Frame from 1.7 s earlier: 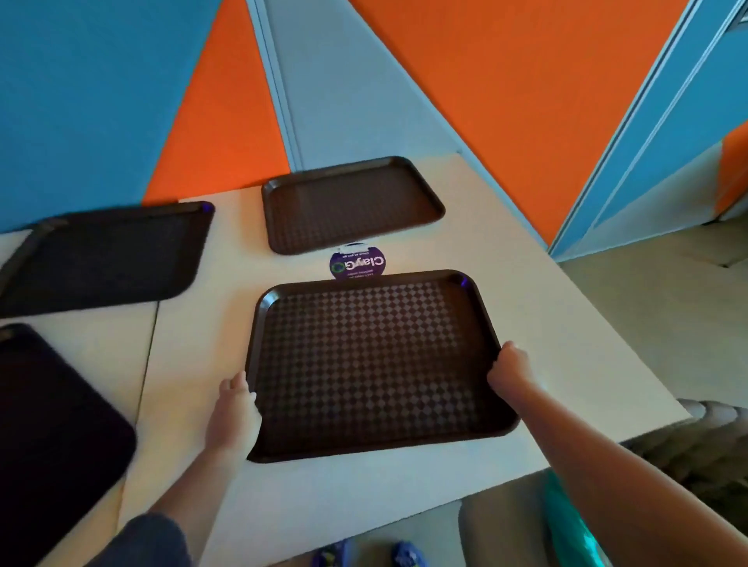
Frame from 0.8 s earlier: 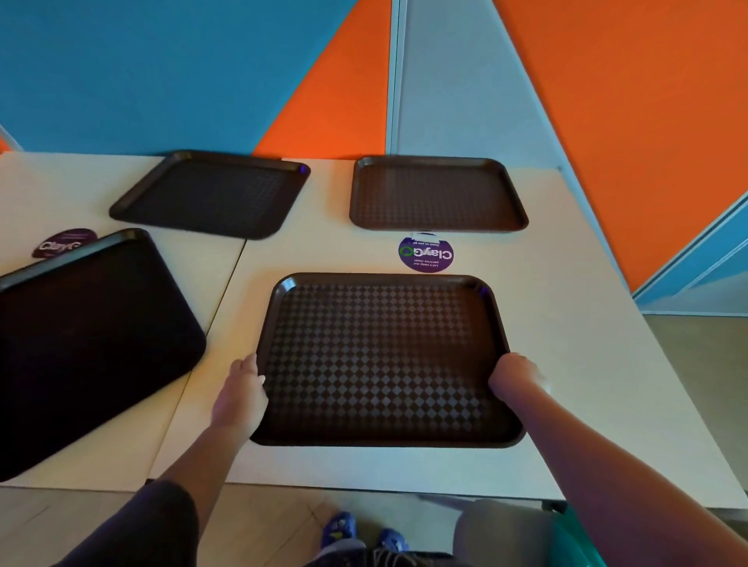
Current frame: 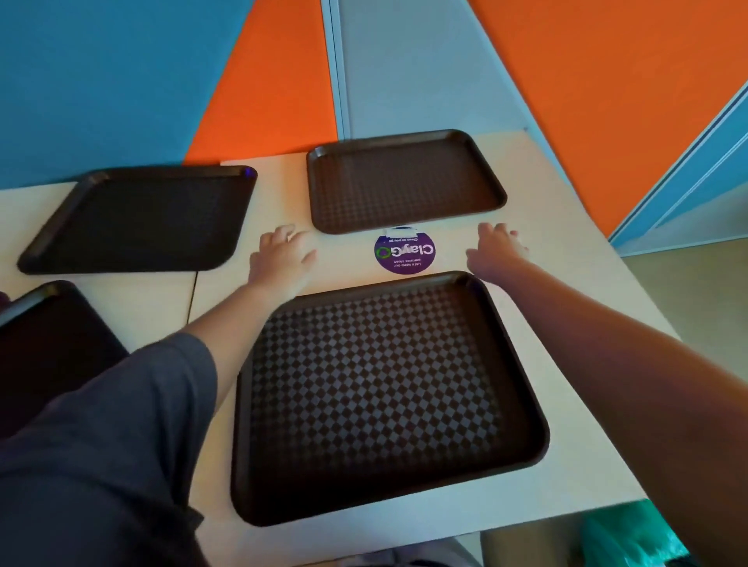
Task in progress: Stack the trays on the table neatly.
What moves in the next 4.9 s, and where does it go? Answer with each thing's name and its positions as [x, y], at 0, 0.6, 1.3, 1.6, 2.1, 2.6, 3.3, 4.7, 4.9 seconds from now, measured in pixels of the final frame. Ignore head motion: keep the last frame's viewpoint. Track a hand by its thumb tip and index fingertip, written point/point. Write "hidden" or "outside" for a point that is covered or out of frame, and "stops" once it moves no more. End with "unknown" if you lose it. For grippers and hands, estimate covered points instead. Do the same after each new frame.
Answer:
brown checkered tray: [401, 180] [402, 178] [397, 203] [388, 214] [376, 294] [382, 351] [386, 368] [434, 350] [434, 350]
black plastic tray: [49, 339] [49, 339] [49, 339] [49, 339] [49, 339] [49, 339] [49, 339] [75, 419] [91, 415]
left hand: [312, 249]/[312, 232] [329, 185]/[317, 180] [296, 228]/[290, 221] [278, 228]/[271, 228] [248, 318]/[253, 341] [237, 395]/[242, 401] [234, 440]/[232, 418] outside outside
right hand: [473, 250]/[483, 233] [482, 183]/[491, 171] [493, 205]/[501, 204] [495, 214]/[500, 213] [501, 291]/[510, 294] [514, 359]/[522, 360] [490, 369]/[488, 349] [139, 456]/[166, 425] [135, 456]/[163, 424]

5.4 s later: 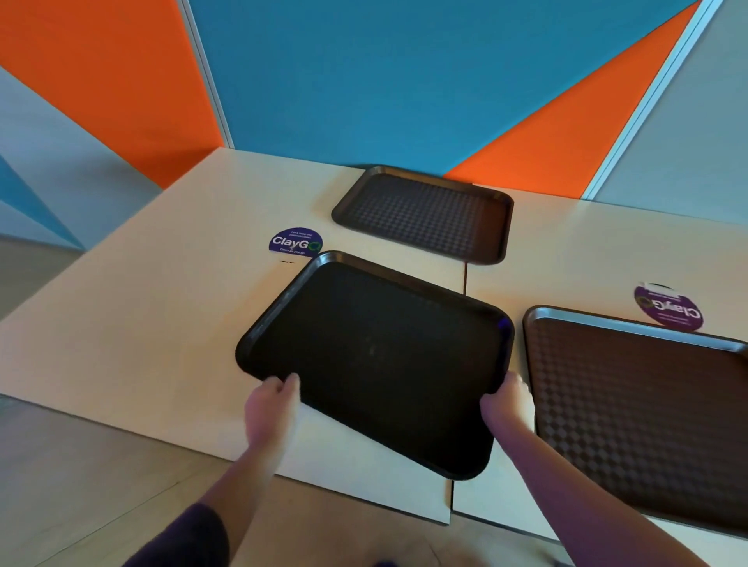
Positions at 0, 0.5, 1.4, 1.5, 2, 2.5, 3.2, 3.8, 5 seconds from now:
black plastic tray: [380, 357] [374, 394] [480, 359] [509, 364] [589, 411] [587, 414] [613, 438] stops
left hand: [291, 375]/[294, 400] [282, 352]/[273, 343] [399, 328]/[398, 316] [433, 332]/[432, 321] [531, 373]/[525, 358] [537, 375]/[521, 356] [534, 333]/[497, 311] [417, 202]/[404, 194] [355, 200]/[348, 207]
right hand: [494, 400]/[498, 381] [509, 412]/[508, 388] [698, 369]/[693, 340] [741, 380]/[732, 351] outside outside [732, 377]/[732, 338] [554, 246]/[553, 231] [511, 232]/[519, 236]

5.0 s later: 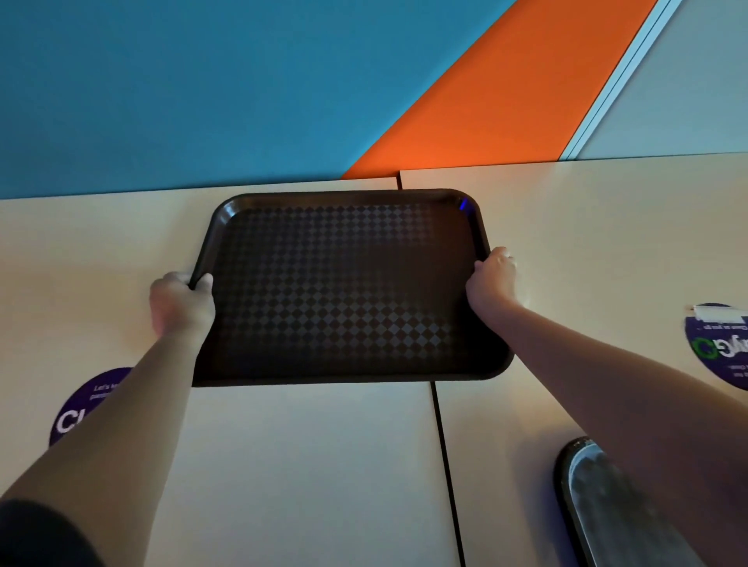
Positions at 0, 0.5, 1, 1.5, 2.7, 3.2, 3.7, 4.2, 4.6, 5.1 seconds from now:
dark brown checkered tray: [347, 284] [413, 311] [652, 420] outside outside outside outside outside outside outside
left hand: [206, 275]/[201, 284] [236, 303]/[231, 312] [438, 414]/[414, 400] outside outside outside outside outside unknown
right hand: [483, 262]/[495, 261] [590, 274]/[599, 270] outside outside outside outside outside outside outside [306, 458]/[358, 430]

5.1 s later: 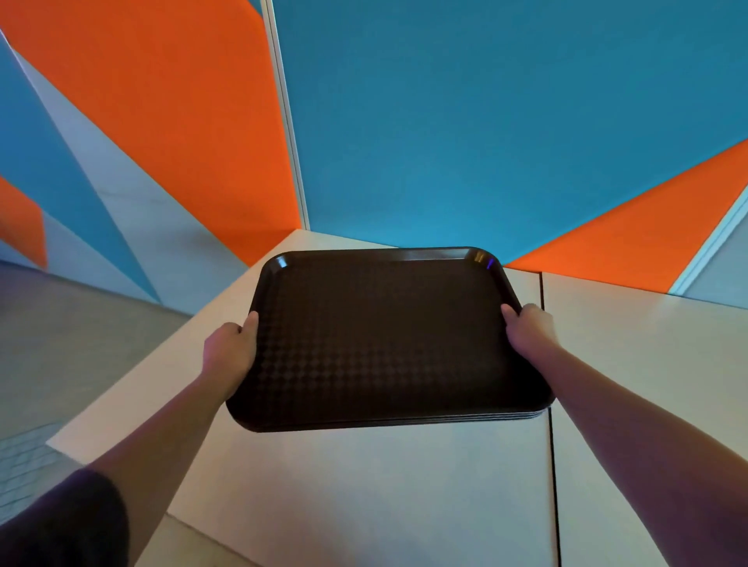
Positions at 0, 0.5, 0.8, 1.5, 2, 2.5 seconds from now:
dark brown checkered tray: [385, 337] [333, 297] [301, 287] [318, 279] [329, 269] [327, 264]
left hand: [251, 310]/[250, 343] [223, 280]/[227, 299] [213, 257]/[210, 272] [255, 254]/[253, 266] [270, 245]/[267, 257] [269, 244]/[262, 259]
right hand: [506, 303]/[517, 318] [439, 279]/[448, 292] [400, 291]/[406, 306] [398, 289]/[397, 300] [403, 272]/[405, 282] [395, 274]/[405, 286]

